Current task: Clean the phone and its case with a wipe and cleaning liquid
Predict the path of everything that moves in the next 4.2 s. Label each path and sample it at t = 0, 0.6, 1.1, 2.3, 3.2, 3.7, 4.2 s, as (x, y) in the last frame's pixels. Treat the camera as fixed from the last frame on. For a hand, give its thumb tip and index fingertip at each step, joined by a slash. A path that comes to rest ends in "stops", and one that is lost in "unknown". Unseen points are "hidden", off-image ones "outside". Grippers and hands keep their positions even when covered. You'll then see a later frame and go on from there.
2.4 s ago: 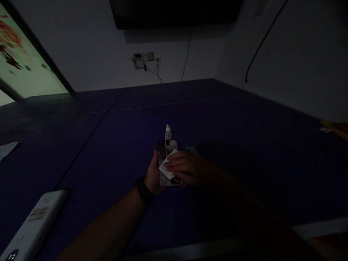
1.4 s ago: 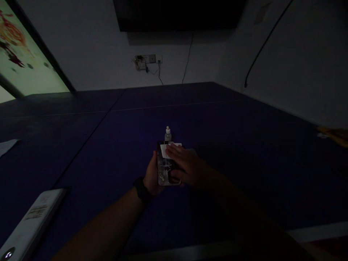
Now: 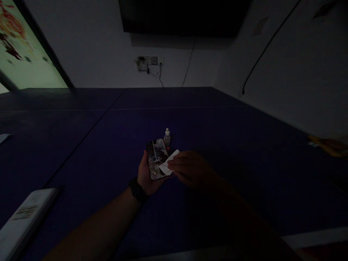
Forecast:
phone case with printed lining: (159, 159) (162, 161) (198, 178) (179, 176) stops
blue smartphone: (189, 156) (189, 156) (189, 156) (189, 156) (189, 156) (199, 162) (194, 167)
white wipe: (169, 163) (175, 168) (199, 143) (199, 143) (194, 144) (195, 143) (199, 143)
left hand: (148, 149)/(168, 148) (149, 149)/(171, 150) (172, 179)/(179, 158) (168, 203)/(183, 192) (205, 166)/(187, 157) (199, 165)/(184, 151) (180, 153)/(184, 147)
right hand: (173, 174)/(164, 171) (180, 172)/(175, 173) (205, 138)/(202, 143) (205, 138)/(200, 139) (198, 137)/(197, 140) (201, 139)/(198, 139) (206, 138)/(202, 137)

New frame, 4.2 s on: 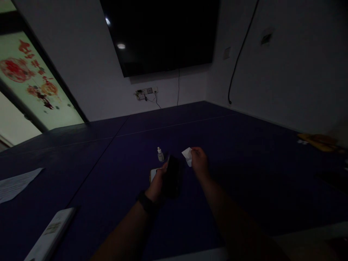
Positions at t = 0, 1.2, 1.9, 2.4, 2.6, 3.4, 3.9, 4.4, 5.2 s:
blue smartphone: (171, 176) (159, 186) (154, 177) (149, 177) (150, 177) (151, 177) (151, 177) (151, 176) (159, 184)
white wipe: (188, 156) (154, 185) (153, 191) (155, 182) (150, 195) (157, 187) (151, 184) (152, 191) (158, 169)
left hand: (168, 167)/(174, 161) (153, 171)/(165, 170) (147, 170)/(162, 168) (141, 169)/(156, 163) (142, 169)/(157, 164) (137, 170)/(154, 161) (136, 170)/(156, 162) (136, 170)/(154, 162) (147, 170)/(162, 164)
right hand: (191, 151)/(189, 151) (161, 190)/(150, 190) (160, 199)/(149, 196) (159, 198)/(149, 187) (157, 211)/(146, 198) (158, 201)/(147, 189) (154, 209)/(146, 182) (155, 217)/(143, 191) (162, 175)/(155, 170)

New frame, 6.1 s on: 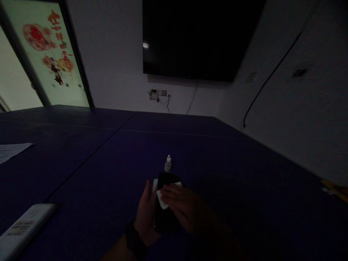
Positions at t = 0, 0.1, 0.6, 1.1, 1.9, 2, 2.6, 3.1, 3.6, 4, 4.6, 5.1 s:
blue smartphone: (167, 204) (170, 203) (169, 202) (167, 204) (166, 198) (165, 199) (164, 199) (166, 201) (170, 205) (170, 207) (166, 199) (161, 195)
white wipe: (166, 196) (174, 182) (169, 181) (162, 192) (169, 182) (163, 195) (166, 186) (168, 183) (171, 185) (167, 192) (166, 205) (167, 214)
left hand: (155, 179)/(174, 181) (155, 180)/(173, 178) (154, 179)/(173, 176) (155, 179)/(176, 179) (151, 177)/(170, 173) (150, 177)/(171, 175) (150, 178)/(169, 174) (150, 180)/(167, 176) (155, 180)/(173, 178) (156, 180)/(175, 179) (149, 180)/(171, 177) (145, 179)/(165, 175)
right hand: (170, 204)/(157, 198) (176, 192)/(163, 184) (173, 190)/(162, 181) (168, 201)/(154, 193) (172, 194)/(161, 182) (169, 204)/(155, 195) (168, 197)/(158, 184) (169, 202)/(161, 184) (169, 211)/(166, 183) (167, 220)/(162, 187) (173, 217)/(158, 208) (171, 223)/(157, 214)

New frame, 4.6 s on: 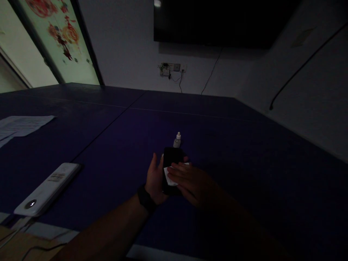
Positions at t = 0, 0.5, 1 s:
blue smartphone: (173, 170) (169, 167) (190, 154)
white wipe: (173, 175) (174, 182) (212, 163)
left hand: (158, 153)/(180, 152) (154, 152)/(173, 150) (181, 163)/(159, 142)
right hand: (179, 185)/(165, 176) (177, 189)/(165, 181) (204, 160)/(201, 155)

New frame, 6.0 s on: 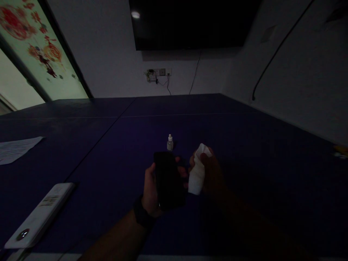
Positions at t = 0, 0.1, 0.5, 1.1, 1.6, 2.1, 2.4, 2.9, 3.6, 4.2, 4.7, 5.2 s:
white wipe: (198, 169) (196, 165) (188, 159) (182, 157) (179, 165) (183, 178) (183, 179) (190, 165) (187, 174) (186, 175) (177, 161) (174, 169)
left hand: (158, 161)/(179, 161) (159, 159)/(179, 161) (169, 162)/(178, 164) (169, 164)/(175, 162) (170, 164)/(176, 167) (168, 161)/(177, 161) (170, 161)/(177, 161) (166, 159)/(174, 163) (164, 159)/(173, 162) (164, 159)/(173, 163) (166, 161)/(176, 160) (169, 162)/(178, 164)
right hand: (197, 152)/(196, 154) (193, 154)/(196, 152) (190, 159)/(188, 153) (187, 174)/(177, 159) (185, 184)/(172, 170) (196, 177)/(178, 172) (177, 169)/(178, 159) (194, 156)/(189, 151) (182, 167)/(180, 163) (183, 170)/(182, 168) (180, 173)/(175, 169) (180, 180)/(170, 175)

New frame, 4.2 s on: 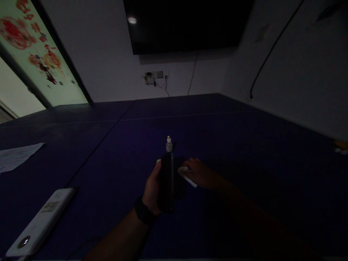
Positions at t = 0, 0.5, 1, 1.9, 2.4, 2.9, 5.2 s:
blue smartphone: (166, 182) (166, 182) (165, 185) (166, 177) (165, 181) (184, 168) (178, 185)
white wipe: (186, 176) (176, 162) (172, 171) (168, 176) (168, 181) (185, 153) (171, 174)
left hand: (163, 161)/(173, 164) (165, 163)/(175, 162) (168, 163)/(177, 165) (163, 166)/(172, 169) (154, 161)/(171, 165) unknown
right hand: (183, 171)/(182, 169) (179, 175)/(174, 170) (179, 181)/(168, 177) (177, 192)/(168, 190) (172, 196)/(163, 195) (183, 180)/(188, 154) (179, 183)/(165, 177)

